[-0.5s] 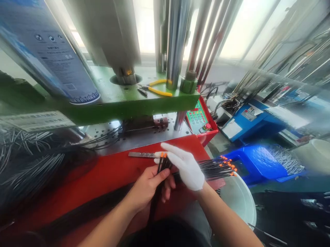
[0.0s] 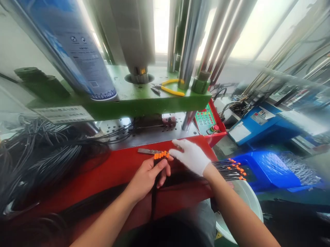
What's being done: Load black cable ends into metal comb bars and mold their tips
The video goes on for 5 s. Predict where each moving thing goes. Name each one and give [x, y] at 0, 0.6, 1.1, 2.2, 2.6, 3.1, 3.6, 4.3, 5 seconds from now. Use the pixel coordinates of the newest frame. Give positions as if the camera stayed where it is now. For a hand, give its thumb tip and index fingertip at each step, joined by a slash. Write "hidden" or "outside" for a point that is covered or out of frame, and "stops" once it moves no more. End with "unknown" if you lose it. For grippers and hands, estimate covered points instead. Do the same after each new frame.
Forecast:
metal comb bar: [154, 152] [160, 144] [171, 130] [169, 132] [173, 131] [170, 130] [166, 132] [168, 132] [164, 133]
small bunch of black cables with orange tips: [160, 163] [151, 161] [158, 159] [167, 158] [163, 153] [165, 156] [166, 157] [161, 154] [162, 156]
left hand: [168, 160]/[172, 163] [159, 158]/[157, 164] [165, 157]/[166, 165] [175, 157]/[171, 165] [170, 150]/[167, 154] [173, 154]/[170, 160] [174, 155]/[168, 162] [169, 151]/[167, 157] [171, 155]/[168, 157]
right hand: [170, 153]/[171, 146] [175, 157]/[173, 154] [175, 136]/[170, 132] [175, 140]/[171, 131] [178, 138]/[173, 130] [178, 138]/[173, 130] [175, 142]/[170, 132] [176, 140]/[170, 133] [174, 143]/[169, 134]

